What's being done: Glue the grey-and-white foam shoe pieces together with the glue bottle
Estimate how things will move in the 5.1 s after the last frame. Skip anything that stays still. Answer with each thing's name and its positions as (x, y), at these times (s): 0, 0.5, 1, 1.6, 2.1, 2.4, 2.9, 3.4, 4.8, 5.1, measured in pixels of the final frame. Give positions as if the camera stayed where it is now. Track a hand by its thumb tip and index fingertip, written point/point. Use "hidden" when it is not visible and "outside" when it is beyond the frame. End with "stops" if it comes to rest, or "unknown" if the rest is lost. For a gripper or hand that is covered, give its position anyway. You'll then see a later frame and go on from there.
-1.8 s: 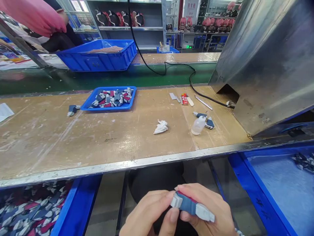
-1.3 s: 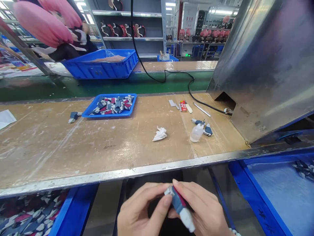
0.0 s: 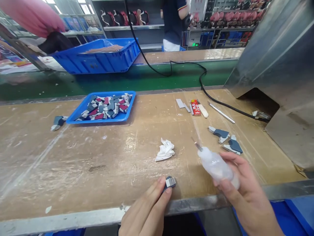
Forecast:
translucent glue bottle: (218, 168) (233, 185) (211, 183) (213, 183) (232, 200) (233, 201) (220, 193) (216, 193) (222, 168) (222, 168)
grey, white and maroon foam shoe piece: (169, 183) (170, 184) (170, 184) (170, 185) (174, 198) (174, 194) (173, 192) (171, 190) outside hidden
right hand: (220, 179)/(219, 156) (240, 185)/(227, 176) (216, 188)/(209, 176) (217, 185)/(212, 177) (236, 204)/(225, 189) (229, 204)/(224, 191) (206, 192)/(209, 186) (205, 190)/(206, 184) (253, 230)/(235, 188) unknown

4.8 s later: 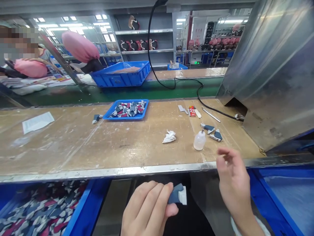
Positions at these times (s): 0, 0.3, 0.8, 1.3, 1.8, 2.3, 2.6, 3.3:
grey, white and maroon foam shoe piece: (177, 195) (199, 232) outside outside outside outside outside outside
left hand: (173, 203)/(171, 189) outside/(189, 216) outside unknown
right hand: (209, 158)/(209, 150) outside/(182, 226) outside outside outside/(179, 226) outside/(182, 234) outside outside

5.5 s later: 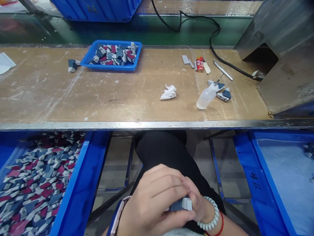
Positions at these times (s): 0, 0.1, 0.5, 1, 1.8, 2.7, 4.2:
grey, white and maroon foam shoe piece: (179, 205) (172, 199) (170, 193) (173, 215) (173, 192) (173, 190) (176, 194)
left hand: (200, 218)/(192, 197) (196, 217)/(187, 195) (192, 215)/(184, 189) (187, 228)/(185, 205) (192, 200)/(190, 184) (192, 195)/(187, 184) (190, 198)/(187, 185)

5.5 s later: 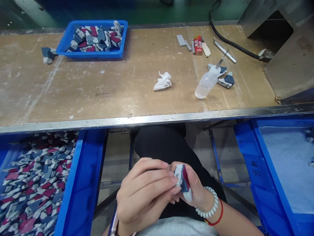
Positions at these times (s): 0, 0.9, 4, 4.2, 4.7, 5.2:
grey, white and maroon foam shoe piece: (183, 182) (167, 189) hidden hidden hidden hidden
grey-and-white foam shoe piece: (228, 81) (228, 81) (236, 153) (222, 166) (207, 173) (207, 175)
left hand: (178, 183)/(176, 183) (177, 226)/(170, 176) (217, 158)/(220, 144) (206, 170)/(207, 162) (201, 175)/(200, 168) unknown
right hand: (188, 172)/(172, 189) (172, 195)/(167, 196) (255, 172)/(233, 124) (257, 171)/(196, 151) (230, 172)/(193, 165) (215, 143)/(193, 175)

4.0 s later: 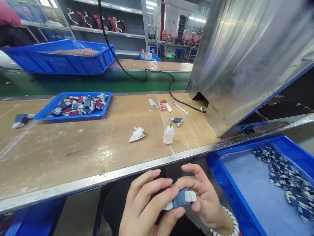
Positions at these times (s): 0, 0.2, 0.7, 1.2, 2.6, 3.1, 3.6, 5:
grey-and-white foam shoe piece: (181, 198) (172, 213) (161, 224) (167, 226) (148, 212) (70, 103) (80, 109) hidden
grey, white and maroon foam shoe piece: (177, 121) (177, 121) (177, 121) (177, 121) (177, 121) (177, 121) (177, 121) outside
left hand: (175, 205)/(175, 191) (167, 220)/(168, 211) (163, 229)/(163, 221) unknown
right hand: (194, 211)/(182, 172) (192, 210)/(161, 202) (180, 216)/(160, 219) (175, 190)/(163, 232) (148, 223)/(145, 203) unknown

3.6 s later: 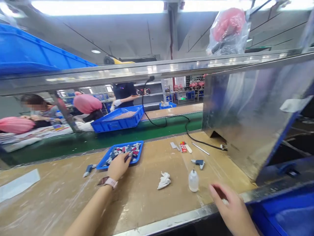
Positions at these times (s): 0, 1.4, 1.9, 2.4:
grey, white and maroon foam shoe piece: (199, 163) outside outside outside
right hand: (210, 191)/(209, 192) outside outside outside

